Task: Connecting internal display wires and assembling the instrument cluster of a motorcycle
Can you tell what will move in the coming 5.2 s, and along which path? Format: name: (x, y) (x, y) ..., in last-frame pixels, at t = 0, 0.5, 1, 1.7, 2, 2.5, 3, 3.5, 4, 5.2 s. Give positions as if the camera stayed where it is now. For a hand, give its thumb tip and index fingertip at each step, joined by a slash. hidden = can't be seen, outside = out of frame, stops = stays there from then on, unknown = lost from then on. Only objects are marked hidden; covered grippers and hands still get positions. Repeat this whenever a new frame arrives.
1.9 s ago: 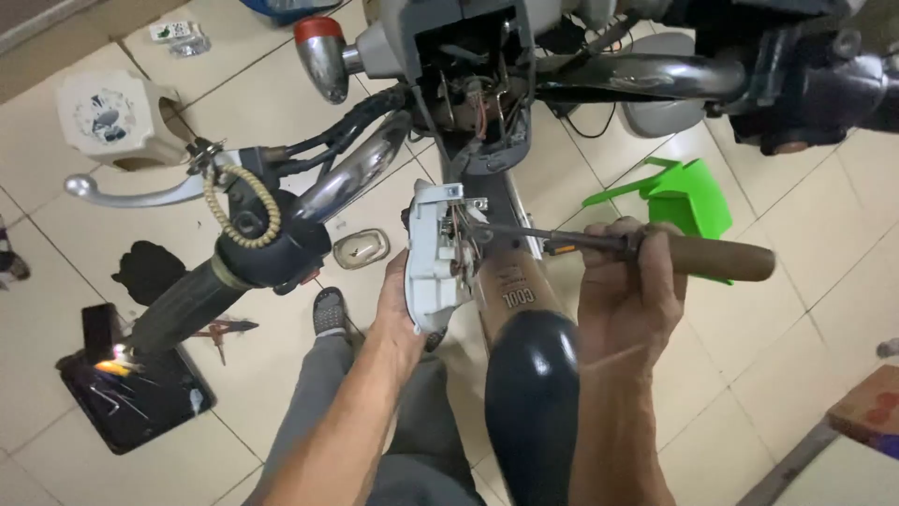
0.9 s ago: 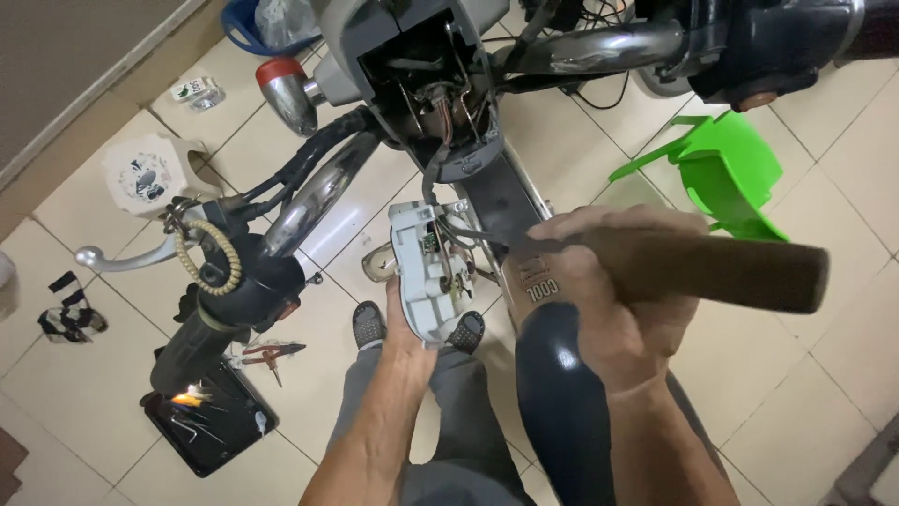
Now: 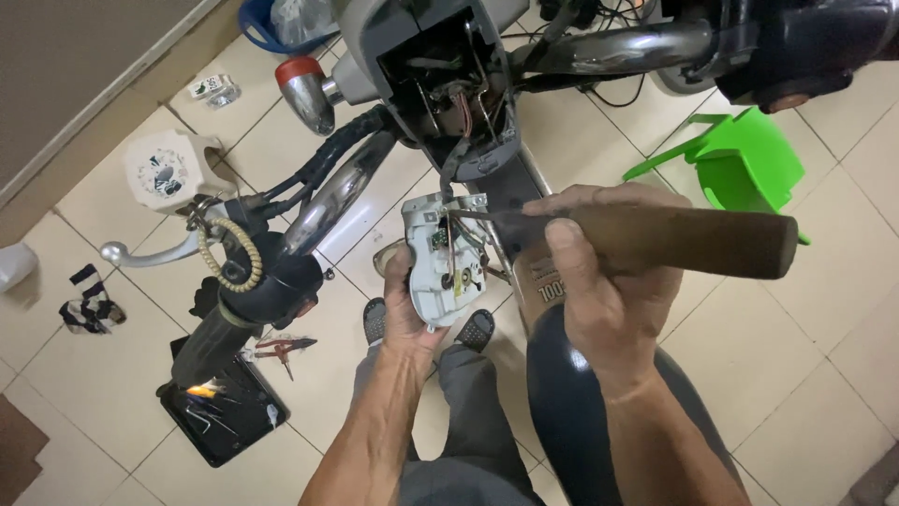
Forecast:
wooden-handled screwdriver: (625, 233) (621, 230) (624, 225) (627, 234) (625, 241) (633, 228) (633, 218) (615, 207) (606, 199) (609, 199)
left hand: (406, 251)/(443, 227) (407, 251)/(443, 225) (417, 254)/(440, 235) (413, 254)/(439, 226) (415, 254)/(446, 229) (421, 254)/(446, 233) (423, 254)/(447, 227) (411, 250)/(431, 233) (403, 243)/(426, 218) (410, 247)/(435, 216)
right hand: (551, 221)/(597, 196) (554, 221)/(595, 197) (566, 216)/(601, 197) (567, 224)/(584, 207) (556, 236)/(595, 211) (619, 226)/(650, 196) (624, 221)/(760, 186) (646, 195)/(697, 190) (626, 227)/(679, 155) (621, 203)/(678, 148)

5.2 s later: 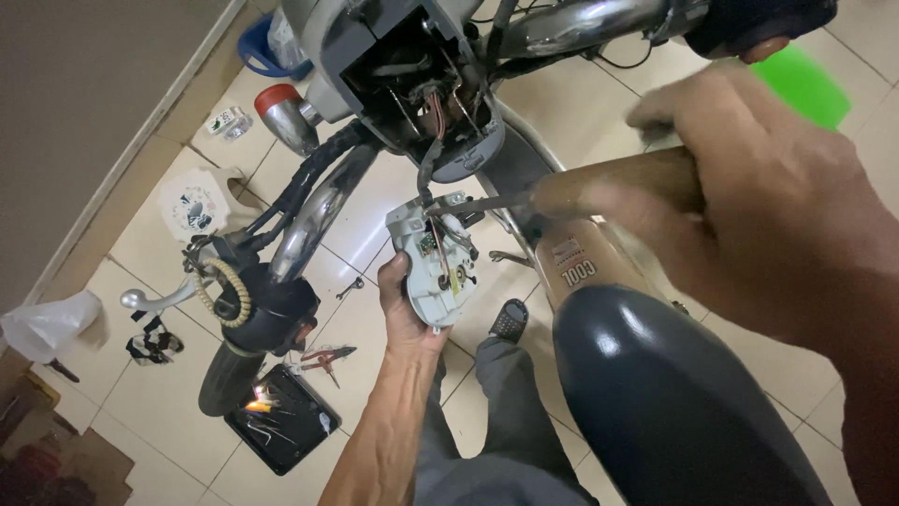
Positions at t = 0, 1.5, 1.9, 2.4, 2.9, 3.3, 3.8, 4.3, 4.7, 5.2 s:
wooden-handled screwdriver: (583, 191) (580, 188) (581, 181) (588, 185) (599, 171) (595, 184) (595, 197) (591, 192) (611, 190) (616, 190)
right hand: (595, 195)/(652, 124) (602, 200)/(632, 153) (627, 192)/(621, 152) (622, 188)/(647, 130) (662, 189)/(691, 95) (651, 213)/(677, 117) (627, 217)/(658, 148) (637, 218)/(659, 161) (654, 209)/(712, 134) (676, 214)/(732, 145)

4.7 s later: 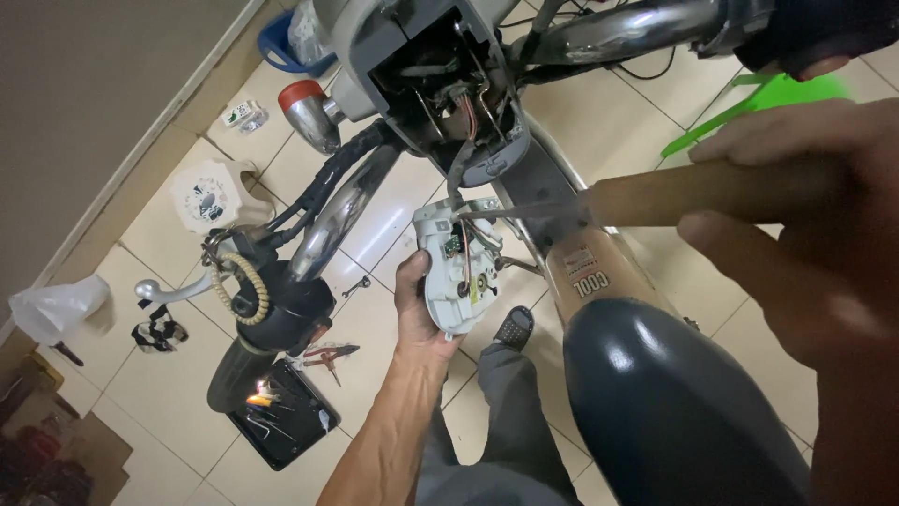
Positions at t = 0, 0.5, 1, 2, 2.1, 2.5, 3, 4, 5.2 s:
wooden-handled screwdriver: (643, 198) (649, 198) (726, 201) (578, 209) (567, 210) (524, 213) (513, 214) (513, 207) (519, 214)
left hand: (424, 258)/(454, 227) (423, 259)/(451, 226) (421, 259)/(447, 224) (438, 246)/(460, 245) (437, 246)/(459, 246) (436, 255)/(465, 236) (422, 262)/(451, 235) (405, 255)/(431, 221) (416, 254)/(450, 227)
right hand: (687, 219)/(755, 145) (711, 226)/(776, 157) (694, 190)/(723, 183) (463, 219)/(476, 223) (466, 210)/(482, 222) (485, 207)/(488, 215) (480, 218)/(471, 219) (488, 219)/(477, 208) (479, 216)/(466, 209)

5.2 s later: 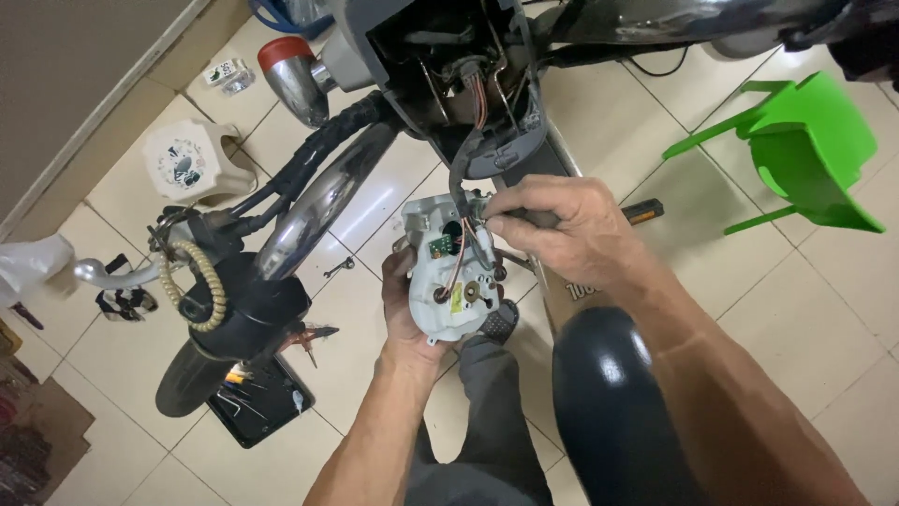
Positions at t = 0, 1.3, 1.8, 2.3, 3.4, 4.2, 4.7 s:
wooden-handled screwdriver: (537, 219) hidden (504, 267) (474, 276) hidden hidden hidden
white instrument cluster with black dial: (449, 267) (435, 260) (431, 258) (405, 239) (422, 250) (426, 238) (427, 277)
left hand: (413, 250)/(452, 223) (408, 249)/(426, 235) (406, 255)/(435, 223) (376, 249)/(385, 167) (387, 256)/(423, 224) (394, 234)/(429, 224) (403, 290)/(420, 244)
right hand: (491, 217)/(476, 207) (572, 217)/(577, 211) (454, 285)/(454, 283) (441, 280)/(437, 282) (418, 267)/(423, 266) unknown

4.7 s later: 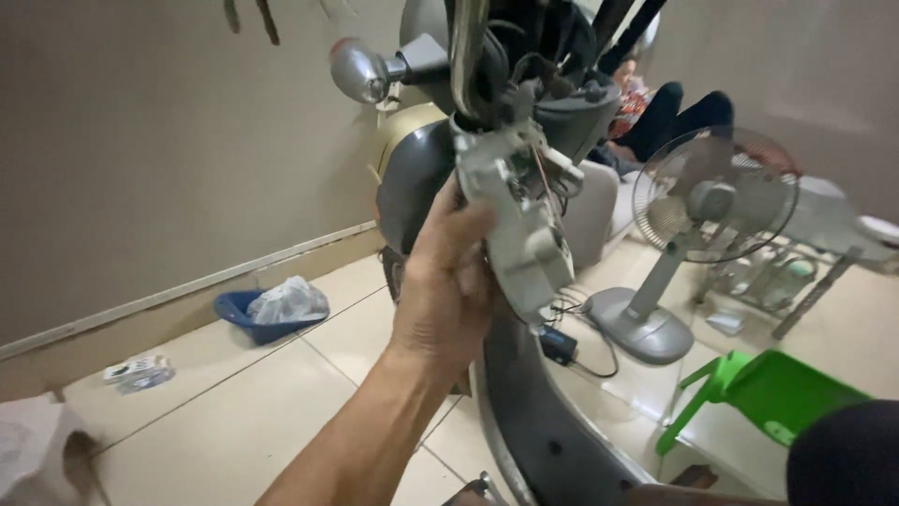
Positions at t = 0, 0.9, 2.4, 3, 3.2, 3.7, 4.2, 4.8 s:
white instrument cluster with black dial: (517, 218) (533, 220) (493, 226) (515, 205) (515, 206) (514, 204) (507, 201) (523, 204)
left hand: (485, 211)/(507, 153) (521, 243)/(482, 163) (446, 232)/(429, 177) (411, 184)/(471, 193) (412, 187)/(468, 192) (416, 181)/(466, 184) (411, 170)/(465, 194) (426, 187)/(476, 209)
right hand: outside/(481, 503) (553, 262)/(568, 165) (523, 262)/(531, 188) (568, 215)/(547, 166) (561, 215)/(556, 160) (631, 195)/(605, 180) (625, 197)/(589, 161) (627, 185)/(603, 155)

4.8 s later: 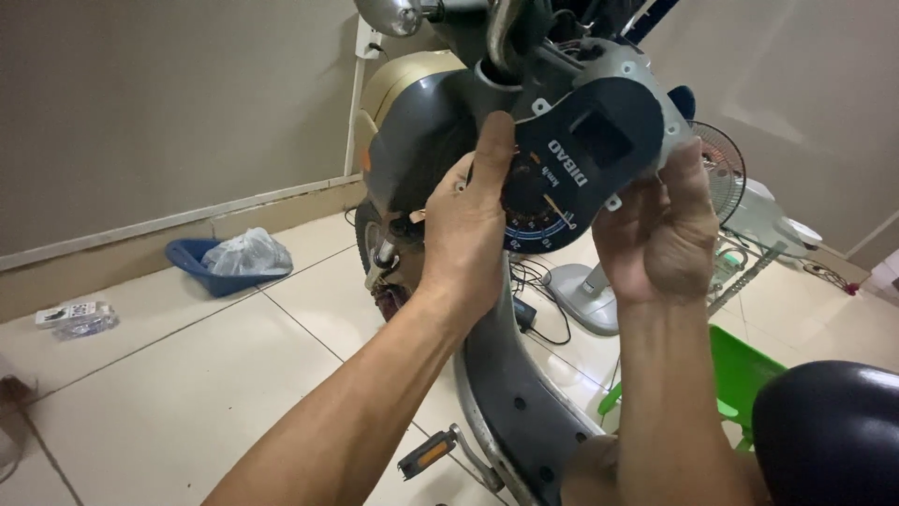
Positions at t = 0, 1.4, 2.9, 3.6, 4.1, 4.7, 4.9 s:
white instrument cluster with black dial: (579, 155) (594, 172) (558, 174) (563, 176) (563, 171) (568, 177) (569, 177)
left hand: (499, 123)/(526, 156) (578, 143)/(565, 113) (493, 155)/(500, 160) (506, 154)/(519, 159) (506, 155)/(504, 151) (506, 153)/(518, 158) (507, 155)/(518, 160)
right hand: (687, 144)/(655, 115) (690, 150)/(665, 139) (637, 173)/(637, 134) (584, 186)/(614, 140) (579, 187)/(606, 137) (580, 176)/(616, 136) (573, 169)/(616, 135)

